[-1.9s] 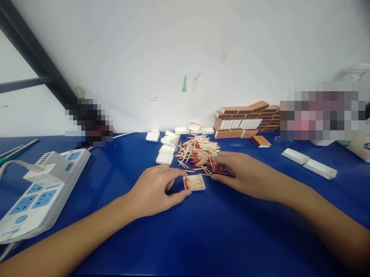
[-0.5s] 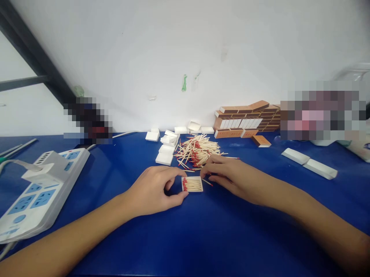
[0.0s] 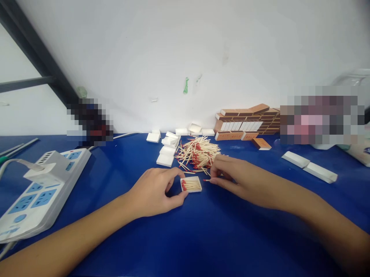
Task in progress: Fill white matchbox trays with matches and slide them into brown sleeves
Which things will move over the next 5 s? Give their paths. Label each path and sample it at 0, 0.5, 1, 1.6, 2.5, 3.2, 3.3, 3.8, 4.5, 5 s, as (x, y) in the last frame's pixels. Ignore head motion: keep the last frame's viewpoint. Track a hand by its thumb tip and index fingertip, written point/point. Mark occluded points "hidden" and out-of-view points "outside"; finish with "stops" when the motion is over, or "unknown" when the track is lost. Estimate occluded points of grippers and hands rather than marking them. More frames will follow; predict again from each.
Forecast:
right hand: (210, 179)/(216, 184) (215, 163)/(210, 167) (219, 173)/(223, 176) (202, 180)/(205, 185) (205, 178)/(204, 183) (211, 175)/(209, 179) (210, 175)/(210, 181) (199, 178)/(201, 181) (215, 163)/(217, 166) (209, 172)/(206, 176)

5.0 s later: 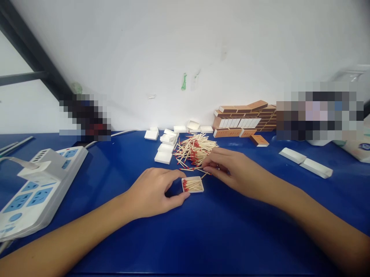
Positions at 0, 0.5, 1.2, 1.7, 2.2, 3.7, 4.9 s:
right hand: (207, 168)/(204, 173) (206, 172)/(204, 176) (205, 170)/(209, 176) (208, 169)/(207, 171) (207, 170)/(211, 176) (198, 180)/(202, 184) (199, 179)/(201, 185)

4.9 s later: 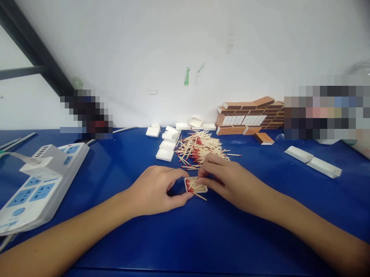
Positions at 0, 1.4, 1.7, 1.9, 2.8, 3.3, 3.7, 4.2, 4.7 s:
white matchbox tray with matches: (195, 185) (195, 185) (196, 185) (196, 185) (191, 175) (194, 181) (195, 184) stops
red-tipped match: (199, 196) (199, 196) (199, 196) (199, 196) (196, 189) (195, 179) hidden hidden hidden
left hand: (190, 193)/(190, 181) (190, 194)/(191, 181) (190, 194)/(191, 182) (190, 194)/(191, 181) (187, 185)/(187, 173) (188, 189)/(187, 177) (189, 192)/(189, 180) stops
right hand: (201, 176)/(203, 182) (197, 185)/(199, 184) (196, 186)/(201, 187) (196, 186)/(202, 186) (200, 196)/(206, 194) (203, 181)/(200, 183) (199, 185)/(198, 189) (196, 186)/(201, 187) (199, 183)/(203, 186)

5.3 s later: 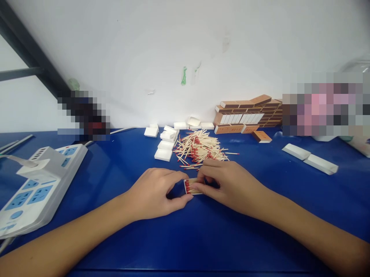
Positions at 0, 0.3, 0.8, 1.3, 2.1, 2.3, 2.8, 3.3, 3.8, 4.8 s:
red-tipped match: hidden hidden hidden hidden hidden hidden (215, 168) (215, 168) (215, 169) (194, 175)
right hand: (193, 186)/(202, 187) (195, 182)/(204, 185) (193, 185)/(203, 187) (195, 184)/(200, 182) (221, 143)/(226, 149) (222, 151)/(227, 154) (214, 163)/(211, 166) (218, 155)/(220, 160) (217, 167)/(219, 170) (200, 172)/(200, 175)

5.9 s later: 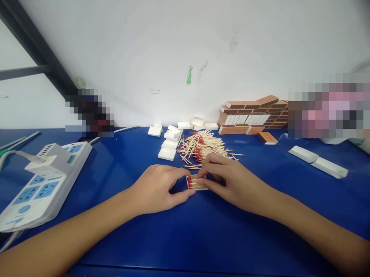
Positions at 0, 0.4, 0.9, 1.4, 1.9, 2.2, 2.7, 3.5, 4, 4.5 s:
red-tipped match: hidden hidden (236, 163) (236, 163) (231, 164) (221, 163) hidden hidden hidden hidden
right hand: (199, 180)/(198, 183) (222, 147)/(222, 153) (233, 157)/(244, 162) (234, 155)/(242, 160) (234, 163)/(238, 165) (222, 164)/(229, 169) (202, 180)/(206, 183) (206, 169)/(207, 174) (240, 134)/(241, 140) (236, 154)/(238, 156)

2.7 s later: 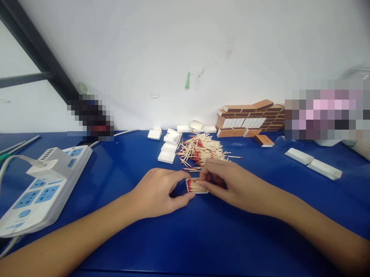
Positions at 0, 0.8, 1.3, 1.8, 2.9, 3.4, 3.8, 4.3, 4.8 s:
white matchbox tray with matches: (197, 185) (197, 180) (197, 180) (197, 185) (197, 180) (195, 178) (197, 184) (192, 167) (194, 168)
brown matchbox sleeve: (264, 141) (264, 141) (264, 141) (264, 141) (264, 141) (264, 141) (267, 140) (236, 143) (219, 164)
red-tipped match: (235, 157) (235, 157) (235, 157) (233, 156) (206, 170) (195, 169) hidden hidden hidden
left hand: (191, 193)/(192, 181) (191, 190)/(192, 176) (192, 191)/(192, 177) (192, 194)/(191, 182) (191, 189)/(192, 178) (190, 187)/(191, 175) (193, 194)/(192, 182) (187, 176)/(187, 163) (189, 177)/(188, 163)
right hand: (201, 182)/(206, 186) (205, 171)/(206, 176) (237, 138)/(239, 143) (234, 156)/(237, 159) (202, 164)/(201, 165) (201, 166)/(201, 170) (259, 131)/(269, 134) (235, 149)/(232, 137) (213, 174)/(204, 155)

